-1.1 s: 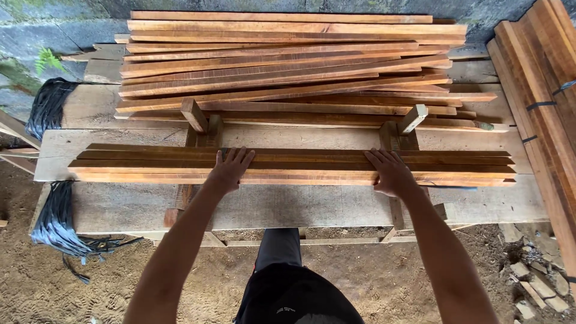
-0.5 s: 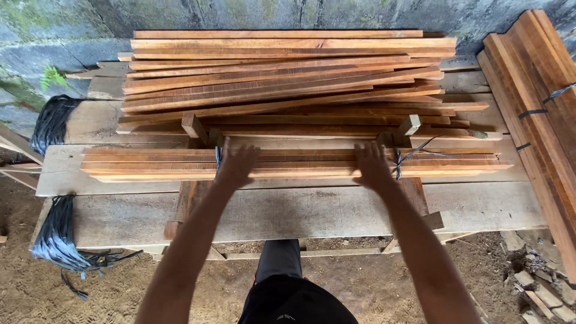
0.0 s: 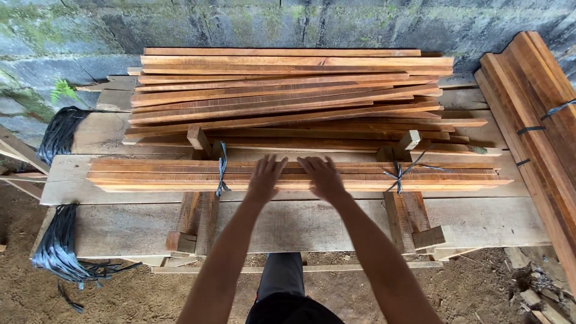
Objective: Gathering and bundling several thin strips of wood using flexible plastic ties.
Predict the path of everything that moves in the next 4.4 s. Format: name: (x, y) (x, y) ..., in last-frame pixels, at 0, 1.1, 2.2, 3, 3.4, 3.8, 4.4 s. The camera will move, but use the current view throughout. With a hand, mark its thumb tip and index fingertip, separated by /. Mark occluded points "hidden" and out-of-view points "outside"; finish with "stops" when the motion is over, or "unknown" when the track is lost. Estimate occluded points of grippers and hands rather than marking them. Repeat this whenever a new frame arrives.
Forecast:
tied bundle of wood strips: (297, 176) (295, 174) (291, 176) (292, 197) (290, 179) stops
left hand: (272, 189)/(282, 157) (247, 190)/(245, 162) (247, 189)/(246, 164) (245, 209)/(248, 175) (247, 195)/(247, 169) (250, 201)/(246, 167) (256, 209)/(248, 169)
right hand: (313, 188)/(303, 157) (358, 190)/(362, 160) (358, 192)/(363, 165) (363, 214)/(368, 179) (359, 195)/(367, 167) (352, 200)/(369, 165) (350, 175)/(372, 172)

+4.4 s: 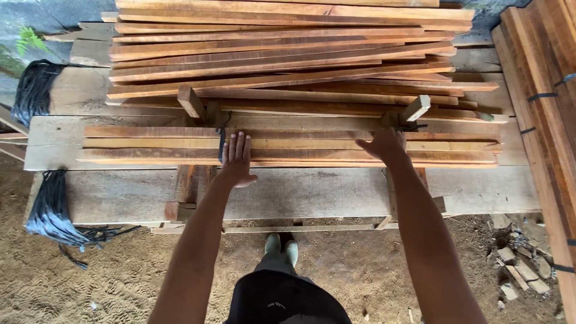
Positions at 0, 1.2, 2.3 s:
tied bundle of wood strips: (290, 148) (295, 148) (312, 165)
left hand: (256, 179)/(248, 139) (261, 162)/(255, 156) (257, 152)/(258, 163)
right hand: (354, 146)/(377, 143) (350, 145)/(353, 128) (344, 170)/(356, 156)

